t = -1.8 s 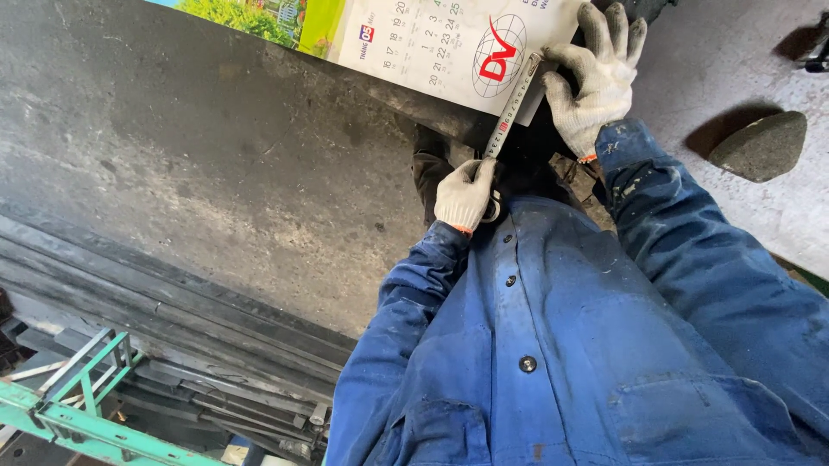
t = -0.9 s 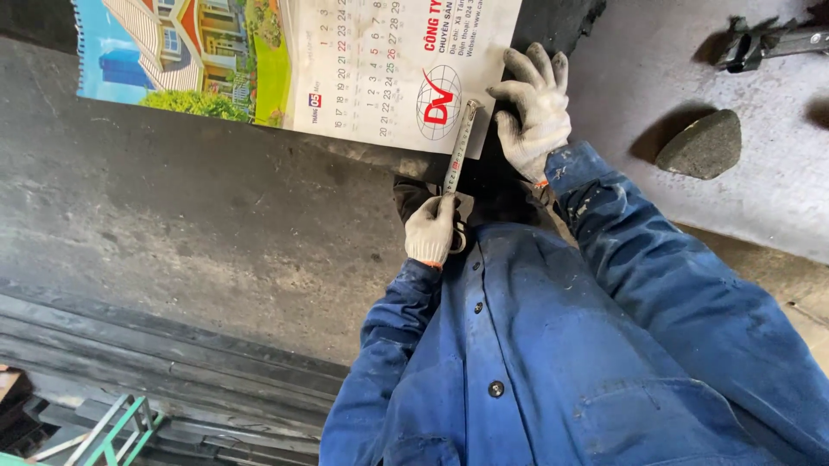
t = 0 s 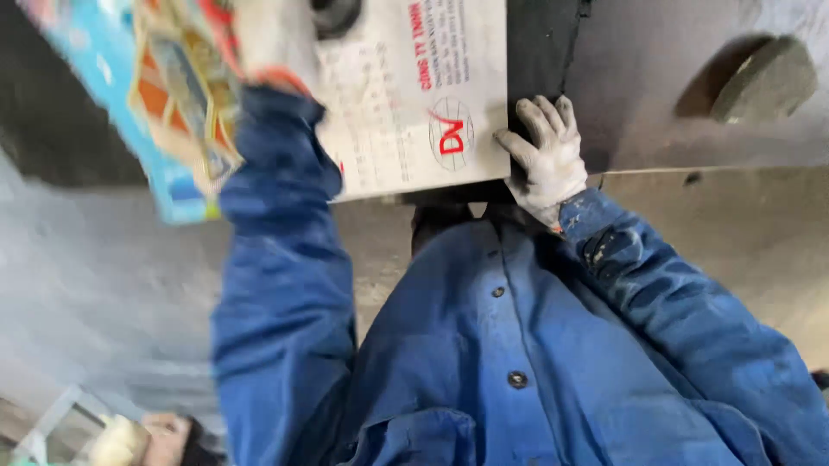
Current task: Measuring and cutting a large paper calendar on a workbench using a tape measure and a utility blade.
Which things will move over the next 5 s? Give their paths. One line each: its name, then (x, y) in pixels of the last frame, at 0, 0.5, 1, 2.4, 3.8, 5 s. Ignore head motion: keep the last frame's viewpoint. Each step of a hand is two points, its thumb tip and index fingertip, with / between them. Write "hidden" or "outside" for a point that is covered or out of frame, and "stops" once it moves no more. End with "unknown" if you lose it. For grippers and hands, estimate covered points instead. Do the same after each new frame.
large paper calendar sheet: (339, 97) (339, 97) (281, 86) (286, 83) (301, 102) (266, 46)
left hand: (326, 47)/(322, 23) (420, 113)/(408, 41) (454, 155)/(463, 124) (449, 112)/(457, 92) (451, 98)/(455, 81) (454, 94)/(434, 80)
right hand: (504, 179)/(501, 138) (487, 168)/(498, 127) (500, 167)/(503, 125) (508, 156)/(509, 116) (490, 155)/(508, 120) (501, 113)/(511, 68)

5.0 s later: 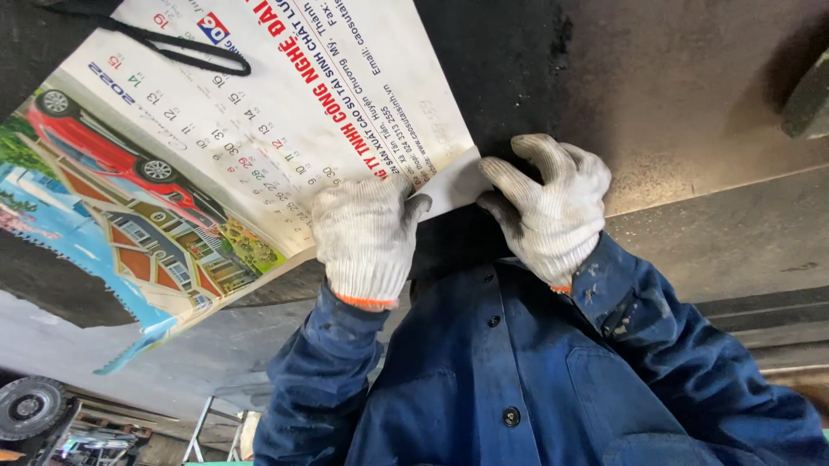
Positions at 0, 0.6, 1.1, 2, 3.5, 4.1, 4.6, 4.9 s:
large paper calendar sheet: (233, 155) (229, 168) (230, 210) (275, 185) (285, 196) (282, 188) (291, 200) (283, 206)
left hand: (428, 203)/(400, 198) (426, 195)/(396, 186) (421, 206)/(357, 173) (519, 244)/(490, 183) (261, 236)/(202, 221) (395, 223)/(363, 183) (292, 245)/(228, 227) (272, 247)/(204, 232)
right hand: (490, 207)/(487, 161) (489, 208)/(472, 159) (502, 194)/(493, 174) (510, 186)/(487, 145) (511, 180)/(505, 139) (506, 187)/(498, 135) (515, 187)/(510, 145) (507, 190)/(501, 150)

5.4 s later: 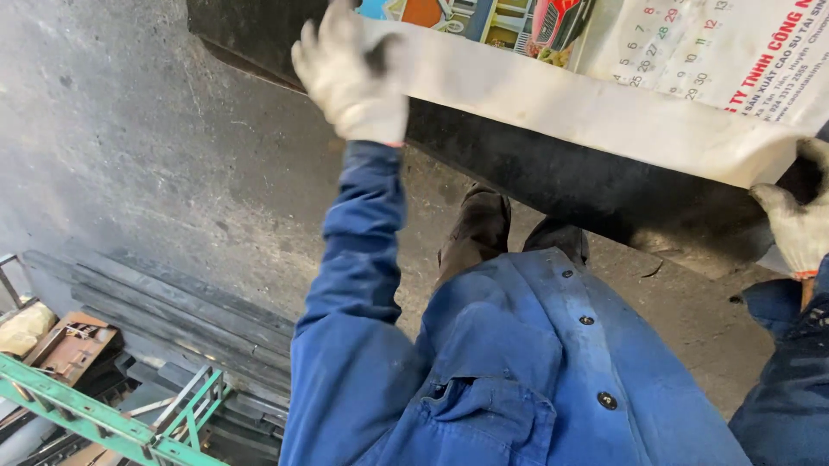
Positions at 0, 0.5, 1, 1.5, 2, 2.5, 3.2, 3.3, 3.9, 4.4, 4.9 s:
large paper calendar sheet: (583, 75) (577, 79) (577, 89) (575, 93) (585, 88) (596, 88) (595, 84) (597, 88) (598, 84) (592, 85) (591, 79)
left hand: (396, 31)/outside (353, 70)/(346, 64) (361, 66)/(360, 75) (368, 66)/(355, 70) (368, 72)/(354, 72) (364, 74)/(351, 74) (606, 156)/(605, 98) (582, 136)/(569, 79) (436, 72)/(408, 27) (584, 132)/(576, 92) (362, 67)/(312, 36)
right hand: (758, 190)/(798, 156) (763, 193)/(790, 169) (760, 190)/(782, 161) (746, 185)/(762, 165) (763, 196)/(805, 157) (764, 198)/(805, 163) (754, 195)/(797, 163) (753, 196)/(797, 162) (756, 192)/(799, 158) (754, 192)/(788, 164) (762, 203)/(807, 170)

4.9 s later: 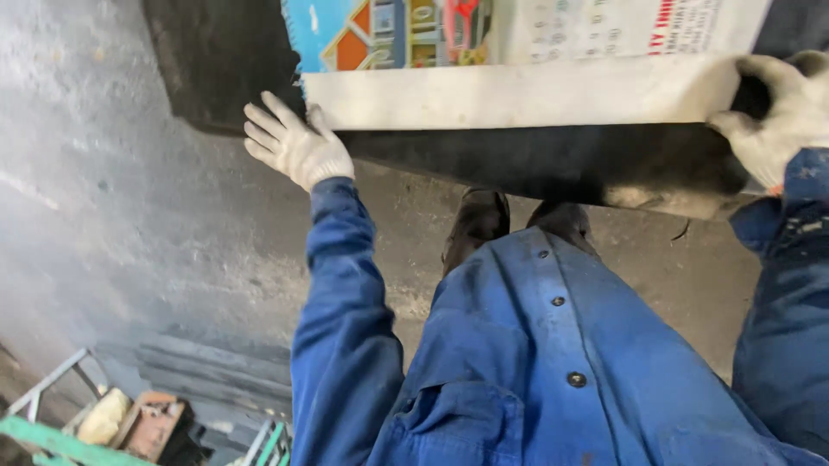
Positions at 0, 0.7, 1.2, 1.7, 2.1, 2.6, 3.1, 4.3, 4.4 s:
large paper calendar sheet: (512, 58) (494, 35) (508, 37) (504, 37) (508, 41) (510, 50) (505, 50) (504, 27) (507, 27)
left hand: (313, 106)/(262, 92) (537, 139)/(544, 87) (359, 118)/(311, 94) (415, 140)/(383, 103) (496, 166)/(485, 125) (460, 160)/(444, 125) (418, 164)/(394, 130) (377, 131)/(308, 124) (377, 131)/(308, 125)
right hand: (726, 127)/(757, 82) (543, 143)/(580, 84) (638, 123)/(710, 90) (611, 136)/(615, 127) (501, 167)/(514, 117) (497, 176)/(503, 152) (601, 171)/(608, 134) (549, 166)/(579, 125) (498, 175)/(514, 132)

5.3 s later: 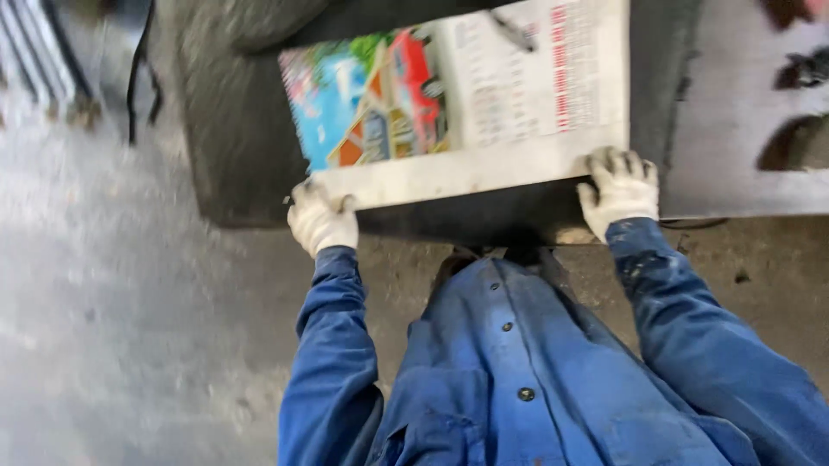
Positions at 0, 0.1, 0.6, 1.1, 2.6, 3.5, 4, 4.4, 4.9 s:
large paper calendar sheet: (460, 101) (460, 106) (457, 138) (354, 239) (295, 128) (382, 183) (496, 211) (513, 206) (526, 188)
broad-bladed knife with dark handle: hidden hidden outside hidden (604, 264) (578, 251) (747, 252) (749, 270) (723, 269)
left hand: (353, 198)/(314, 183) (355, 188)/(304, 177) (362, 241)/(350, 241) (253, 369)/(244, 363) (156, 245)/(162, 230) (425, 322)/(431, 310) (638, 287)/(649, 281) (675, 291)/(661, 255) (693, 257)/(676, 217)
right hand: (585, 189)/(598, 152) (597, 176)/(610, 142) outside unknown

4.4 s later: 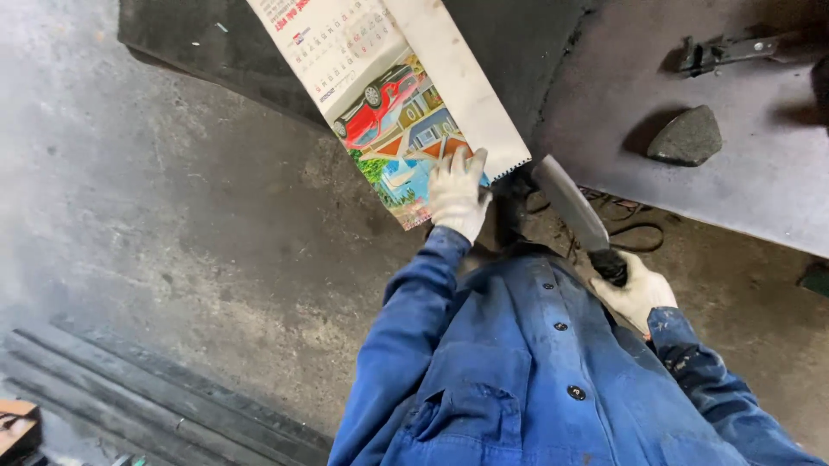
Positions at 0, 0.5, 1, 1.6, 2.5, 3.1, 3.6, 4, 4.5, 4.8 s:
large paper calendar sheet: (386, 84) (402, 71) (405, 67) (399, 56) stops
broad-bladed knife with dark handle: (583, 223) (561, 216) (561, 210) (559, 199) (578, 145) (577, 139) (564, 131) (571, 126) (552, 101) (562, 99)
left hand: (490, 197)/(482, 152) (512, 167)/(505, 121) (508, 157)/(516, 106) (514, 133)/(512, 104) (527, 130)/(494, 74) (524, 128)/(488, 71) stops
right hand: (595, 282)/(621, 252) (584, 277)/(606, 243) (583, 270)/(605, 230) (581, 257)/(601, 216) (590, 187)/(613, 152) (592, 178)/(610, 140) (570, 162)/(589, 124) (581, 164)/(599, 125) (559, 135)/(574, 94) (571, 139)/(589, 97)

